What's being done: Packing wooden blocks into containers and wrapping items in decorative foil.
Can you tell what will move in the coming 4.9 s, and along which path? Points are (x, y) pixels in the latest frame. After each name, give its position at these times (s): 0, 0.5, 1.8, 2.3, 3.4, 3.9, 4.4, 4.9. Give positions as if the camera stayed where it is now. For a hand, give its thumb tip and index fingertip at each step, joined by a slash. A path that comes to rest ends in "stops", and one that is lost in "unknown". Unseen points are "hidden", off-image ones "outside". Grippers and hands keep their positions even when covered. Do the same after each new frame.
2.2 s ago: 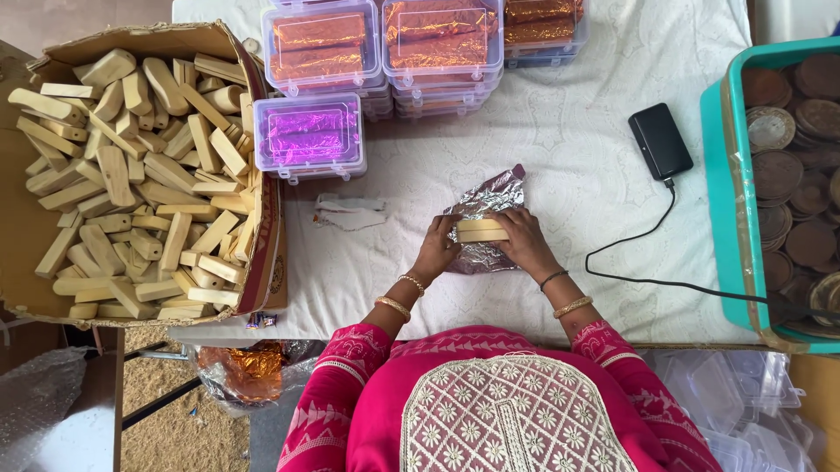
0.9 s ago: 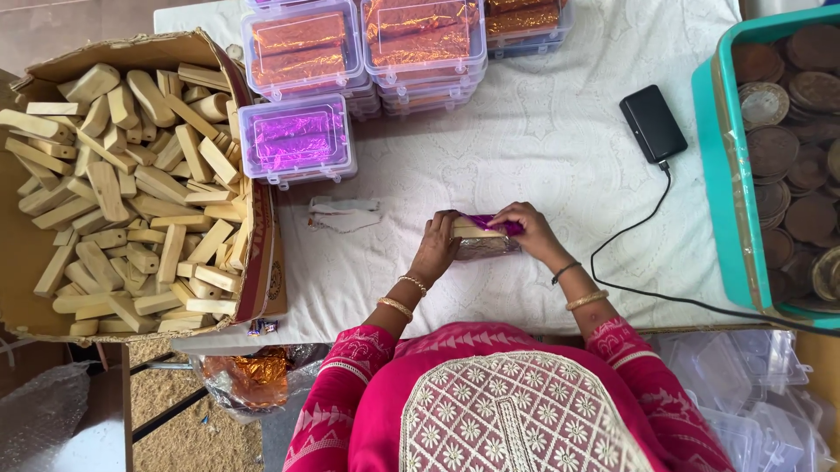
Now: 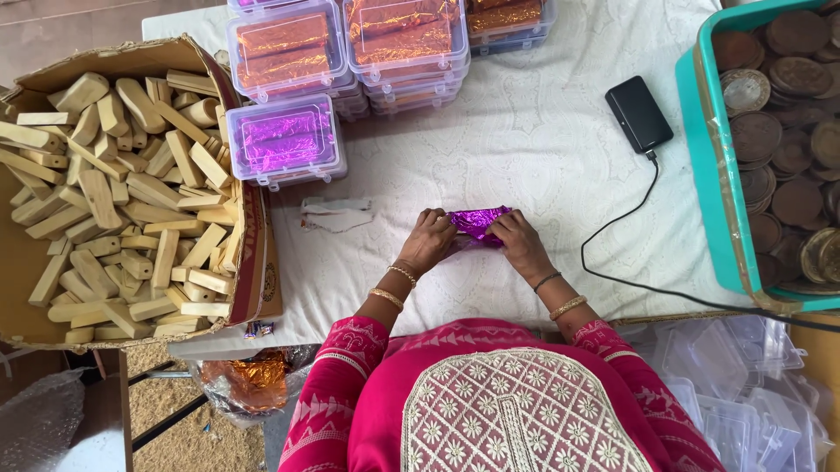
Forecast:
left hand: (460, 243)/(454, 230) (464, 239)/(480, 223) (451, 226)/(470, 200) (460, 229)/(471, 199) (453, 224)/(471, 193) (455, 214)/(487, 200) (454, 214)/(486, 202) (446, 223)/(481, 207)
right hand: (502, 240)/(488, 230) (503, 242)/(492, 233) (489, 215)/(481, 193) (489, 223)/(482, 195) (504, 214)/(495, 208) (505, 221)/(495, 210) (493, 206)/(491, 186) (489, 211)/(484, 192)

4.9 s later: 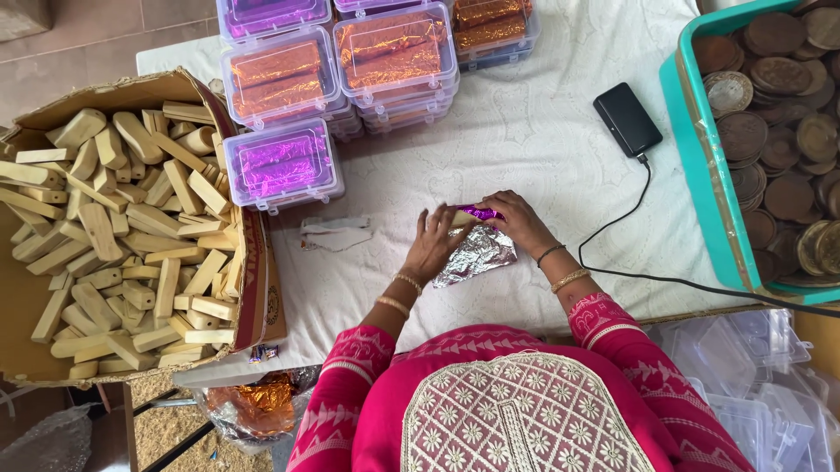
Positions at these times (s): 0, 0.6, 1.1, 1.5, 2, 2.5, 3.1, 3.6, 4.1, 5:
left hand: (443, 238)/(476, 220) (458, 240)/(454, 216) (464, 242)/(466, 211) (467, 249)/(471, 218) (460, 246)/(470, 237) (457, 248)/(473, 238) (466, 254)/(475, 237) (463, 247)/(466, 236) (454, 236)/(455, 222) (458, 245)/(460, 220)
right hand: (484, 223)/(478, 205) (484, 231)/(478, 208) (489, 236)/(478, 217) (495, 241)/(481, 229) (489, 242)/(488, 224) (498, 247)/(513, 223) (492, 259)/(495, 249) (486, 233)/(494, 230) (484, 231)/(479, 217) (496, 243)/(495, 228)

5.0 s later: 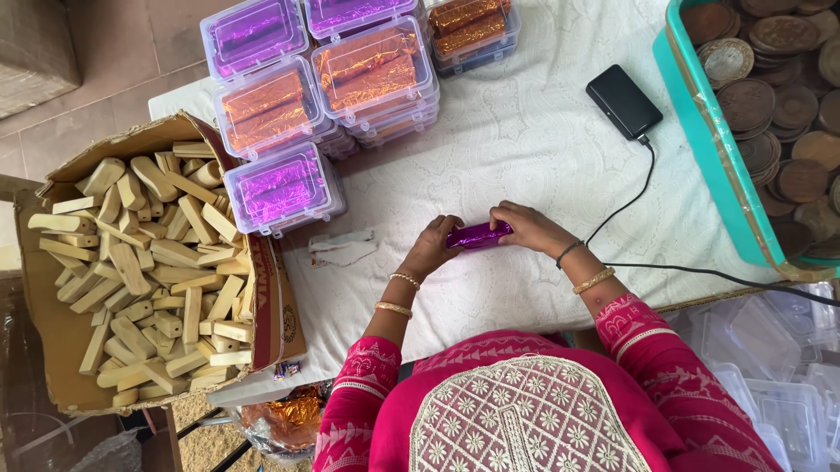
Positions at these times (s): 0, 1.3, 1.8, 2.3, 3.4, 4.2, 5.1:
purple and silver foil wrapper: (478, 235) (483, 221) (468, 195) stops
white cloth strip: (343, 246) (343, 246) (343, 246) (343, 246) (399, 248) (394, 242) (478, 269)
left hand: (463, 249)/(461, 225) (465, 238)/(460, 210) (451, 212)/(447, 186) (446, 226)/(420, 186) (398, 262)/(394, 237) (456, 294)/(457, 254) (230, 289)/(204, 279)
right hand: (499, 245)/(497, 229) (503, 232)/(499, 201) (488, 203)/(484, 177) (506, 217)/(522, 181) (410, 256)/(402, 233) (422, 260)/(410, 243) (525, 293)/(514, 278)

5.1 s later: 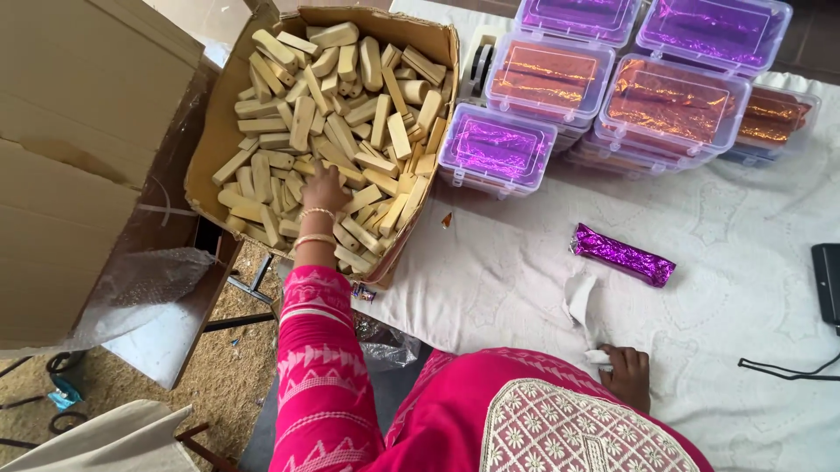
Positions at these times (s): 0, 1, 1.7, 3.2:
white cloth strip: (584, 319) (588, 314) (590, 312) (605, 324)
left hand: (350, 194)/(336, 172) (386, 171)/(379, 148) (397, 181)/(379, 149) (451, 278)/(451, 273)
right hand: (603, 366)/(602, 347) (607, 364)/(609, 344) (608, 362)/(611, 341) (617, 369)/(623, 346)

